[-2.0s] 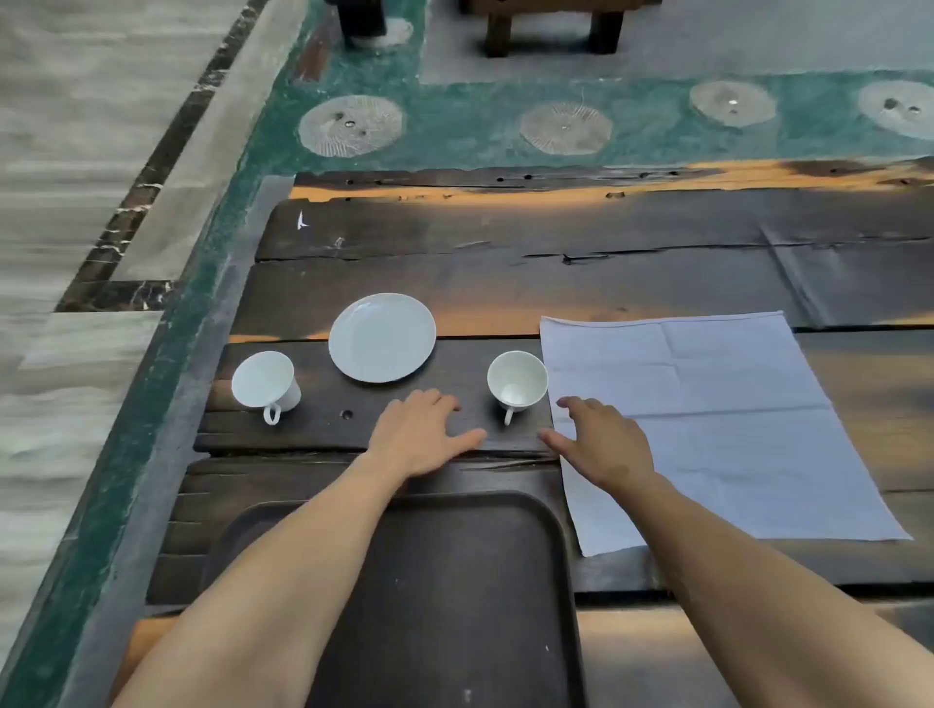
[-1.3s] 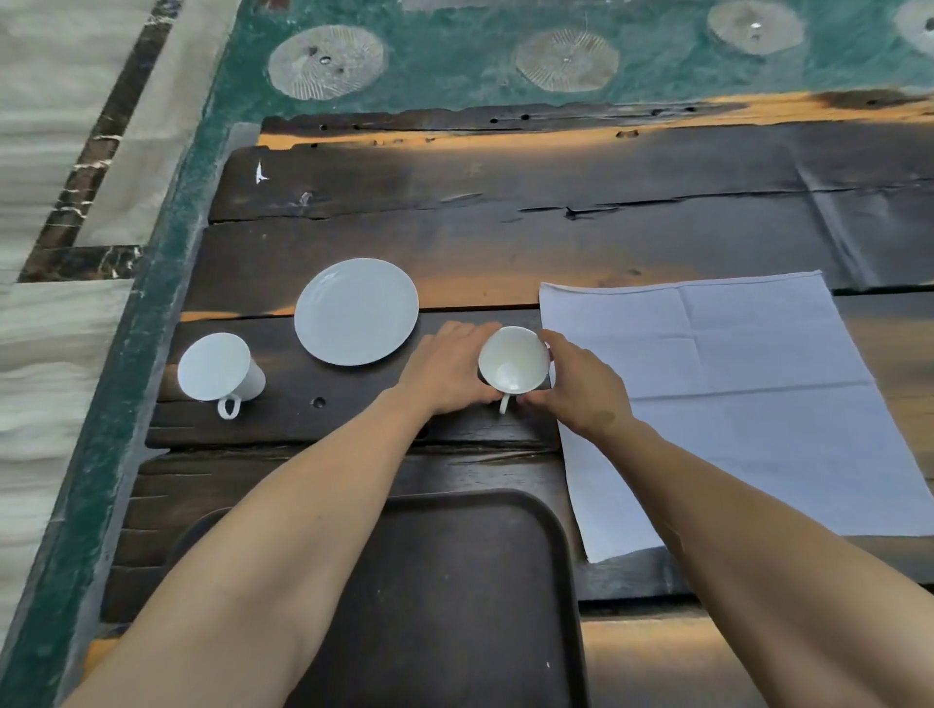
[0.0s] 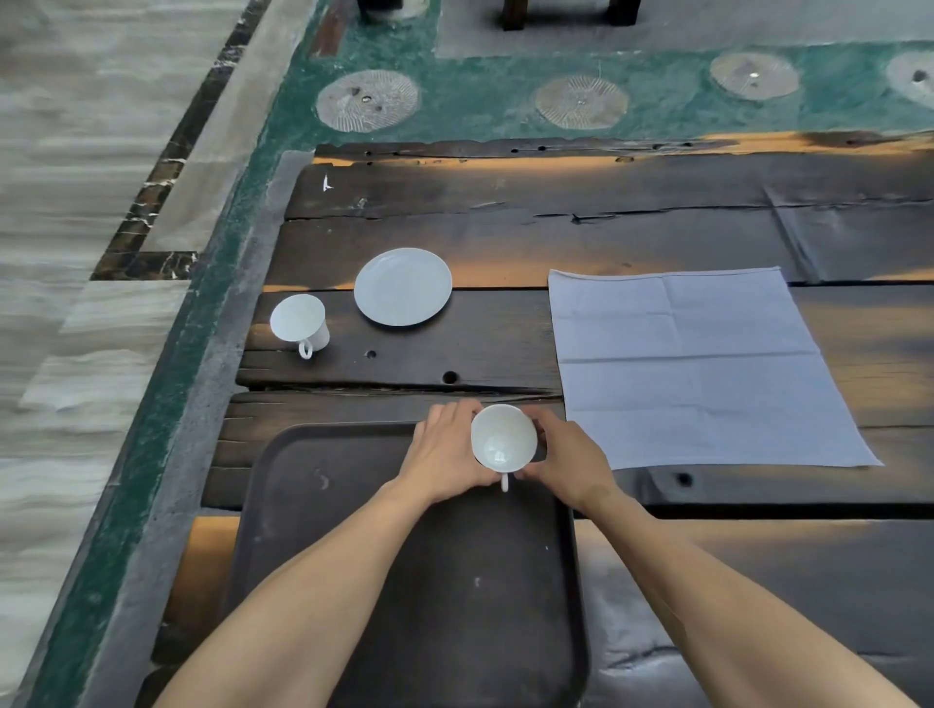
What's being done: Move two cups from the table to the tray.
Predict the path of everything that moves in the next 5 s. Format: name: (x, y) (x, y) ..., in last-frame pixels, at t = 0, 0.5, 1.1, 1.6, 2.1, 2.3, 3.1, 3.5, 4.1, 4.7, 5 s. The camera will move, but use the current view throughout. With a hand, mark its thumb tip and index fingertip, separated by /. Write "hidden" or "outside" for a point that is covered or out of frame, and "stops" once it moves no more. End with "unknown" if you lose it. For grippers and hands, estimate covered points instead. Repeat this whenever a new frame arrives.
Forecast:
white cup: (299, 323) (299, 323) (299, 323) (299, 323) (299, 323) (299, 323) (299, 323) (299, 323) (299, 323) (301, 326) (294, 341)
left hand: (506, 476)/(483, 418) (508, 490)/(486, 433) (504, 490)/(482, 433) (481, 502)/(461, 430) (397, 534)/(380, 502) (339, 541)/(327, 512) (250, 459)/(249, 437) (255, 399)/(251, 380) (285, 344)/(276, 313) (294, 352)/(287, 314) (288, 369)/(285, 332)
right hand: (514, 474)/(520, 413) (511, 488)/(519, 429) (512, 485)/(523, 432) (527, 486)/(543, 447) (465, 524)/(484, 510) (409, 530)/(434, 512) (312, 450)/(337, 430) (311, 380)/(334, 361) (317, 338)/(331, 310) (301, 351)/(323, 315) (291, 369)/(318, 330)

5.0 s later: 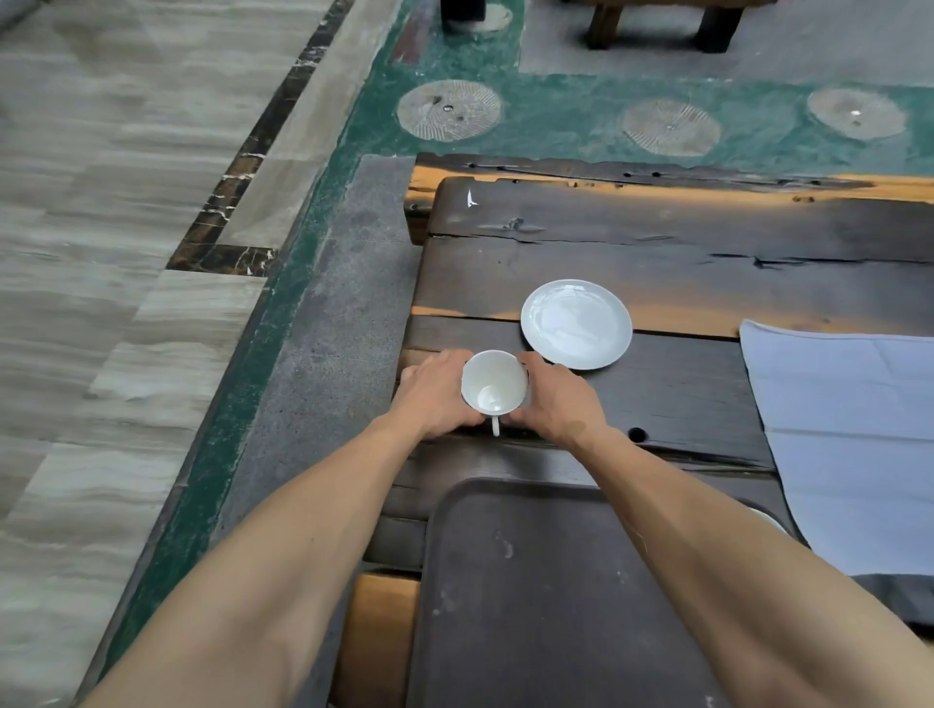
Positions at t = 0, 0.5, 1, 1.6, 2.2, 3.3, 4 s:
white cup: (493, 384) (500, 456) (507, 529) (512, 538) stops
left hand: (489, 417)/(477, 370) (492, 499)/(481, 433) (496, 568)/(488, 493) (500, 575)/(491, 501) (498, 579)/(494, 505) (491, 577)/(474, 525) (550, 675)/(524, 651)
right hand: (493, 417)/(515, 372) (504, 497)/(526, 438) (511, 568)/(535, 504) (519, 574)/(541, 513) (518, 583)/(542, 524) (546, 579)/(565, 542) (642, 673)/(648, 640)

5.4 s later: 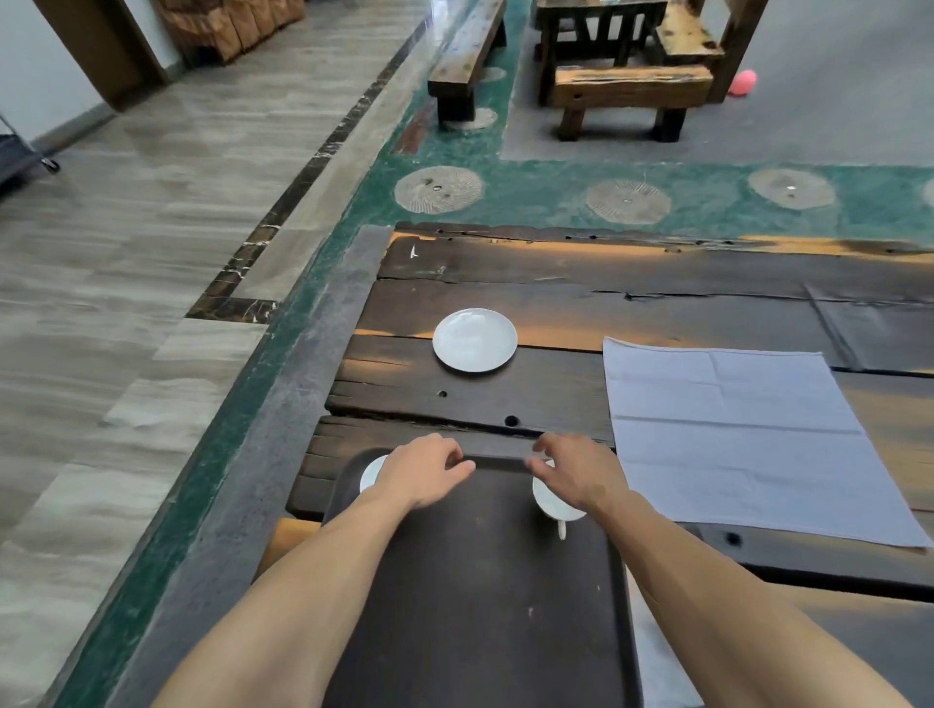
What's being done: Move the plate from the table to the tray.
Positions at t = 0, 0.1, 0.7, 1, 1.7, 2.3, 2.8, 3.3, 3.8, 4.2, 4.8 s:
white plate: (474, 340) (474, 340) (474, 340) (474, 340) (477, 339) (473, 334) (450, 387) (431, 471) (401, 588) (381, 633) (370, 622)
left hand: (471, 461)/(457, 462) (464, 446)/(451, 446) (450, 376)/(440, 358) (444, 364)/(439, 329) (450, 374)/(441, 316) (442, 380)/(428, 305) (412, 442)/(388, 347) (386, 542)/(364, 431) (359, 662)/(336, 542) (339, 706)/(320, 585) (325, 683)/(312, 577)
right hand: (529, 454)/(537, 447) (522, 440)/(530, 435) (504, 374)/(517, 364) (499, 371)/(514, 330) (496, 378)/(517, 324) (497, 383)/(519, 314) (482, 448)/(502, 358) (467, 547)/(490, 440) (439, 665)/(458, 545) outside/(439, 589) (395, 696)/(423, 587)

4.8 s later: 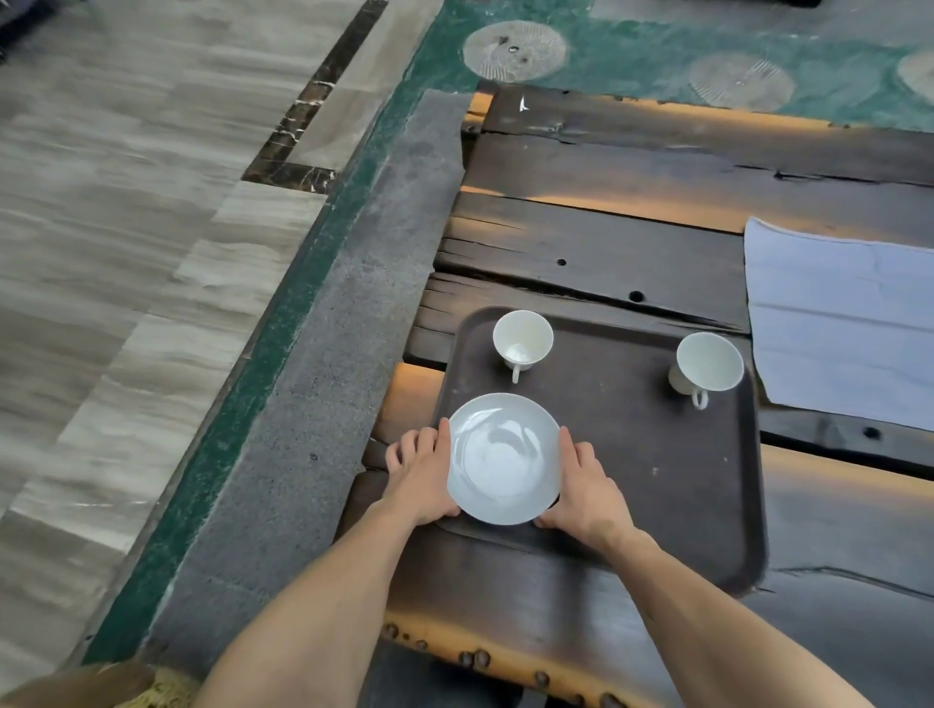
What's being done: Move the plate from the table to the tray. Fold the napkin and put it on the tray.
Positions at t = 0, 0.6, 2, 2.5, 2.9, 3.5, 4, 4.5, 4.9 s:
left hand: (460, 503)/(443, 415) (463, 504)/(449, 418) (492, 474)/(488, 432) (669, 524)/(644, 500) (860, 599)/(821, 563) outside/(920, 545) (888, 489)/(867, 458) (825, 429)/(815, 397) (781, 408)/(786, 390)
right hand: (534, 520)/(556, 436) (534, 507)/(562, 435) (570, 490)/(579, 472) (733, 535)/(740, 530) outside outside outside outside outside

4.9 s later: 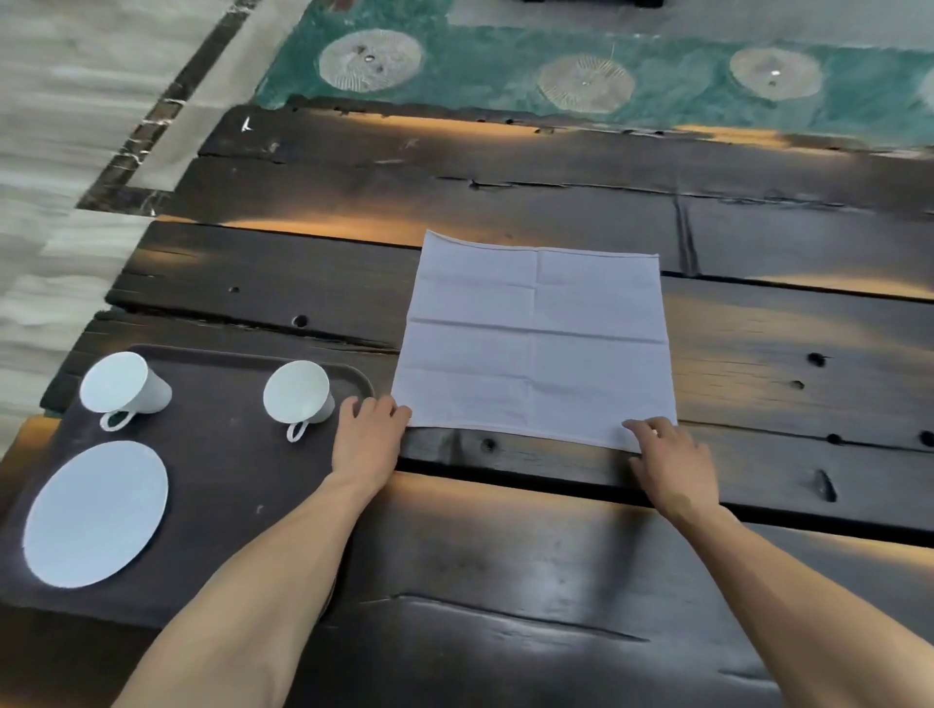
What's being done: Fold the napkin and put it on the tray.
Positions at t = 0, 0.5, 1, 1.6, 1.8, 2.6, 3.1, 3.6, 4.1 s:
white cloth napkin: (534, 337) (536, 337) (540, 366) (539, 424) (537, 414) (535, 398) stops
left hand: (388, 429)/(403, 409) (379, 414)/(396, 409) (382, 440)/(390, 438) (373, 467)/(379, 463) (379, 420)/(384, 418) (406, 318)/(410, 322) (410, 318)/(408, 323) (417, 343)/(395, 327) (424, 362)/(404, 351)
right hand: (645, 455)/(631, 420) (679, 451)/(669, 442) (708, 485)/(697, 476) (727, 521)/(728, 512) (716, 462)/(720, 460) (673, 346)/(670, 349) (670, 343)/(672, 347) (618, 363)/(635, 338) (583, 406)/(601, 369)

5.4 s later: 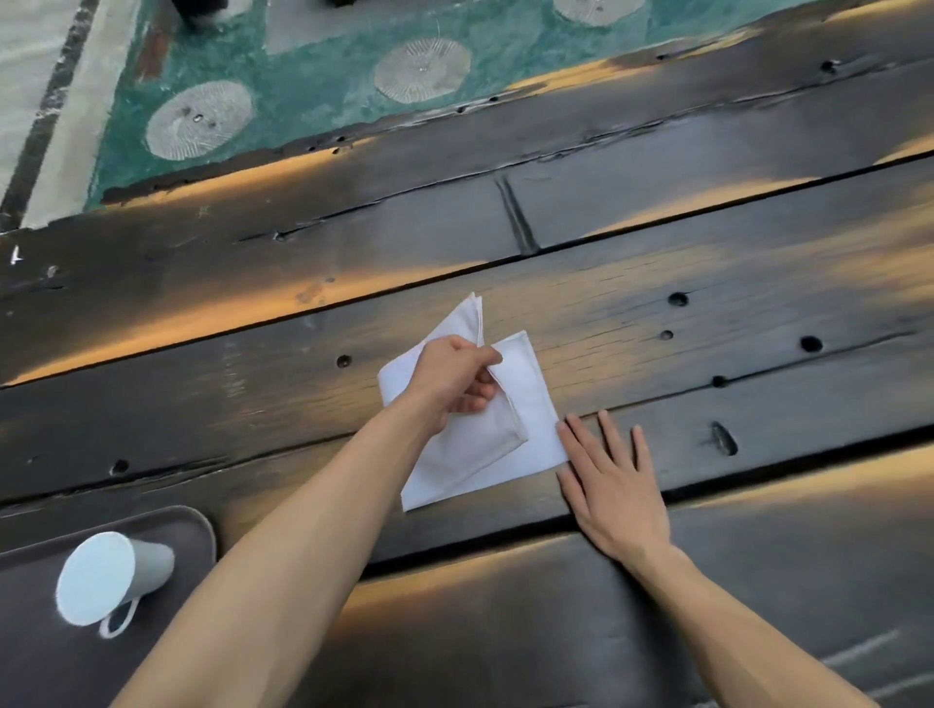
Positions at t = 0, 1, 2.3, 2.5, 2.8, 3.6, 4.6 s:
white cloth napkin: (471, 415) (477, 414) (472, 416) (473, 417) (469, 420) (476, 424) (468, 447)
left hand: (499, 361)/(484, 361) (458, 409)/(467, 404) (449, 415)/(432, 374) (453, 415)/(434, 377) (432, 422)/(405, 381) (394, 384)/(395, 373) (394, 481)/(396, 469)
right hand: (567, 469)/(568, 429) (580, 456)/(579, 420) (457, 416)/(454, 375) (472, 409)/(482, 364) (502, 405)/(514, 359) (512, 346)/(504, 338) (536, 457)/(511, 436)

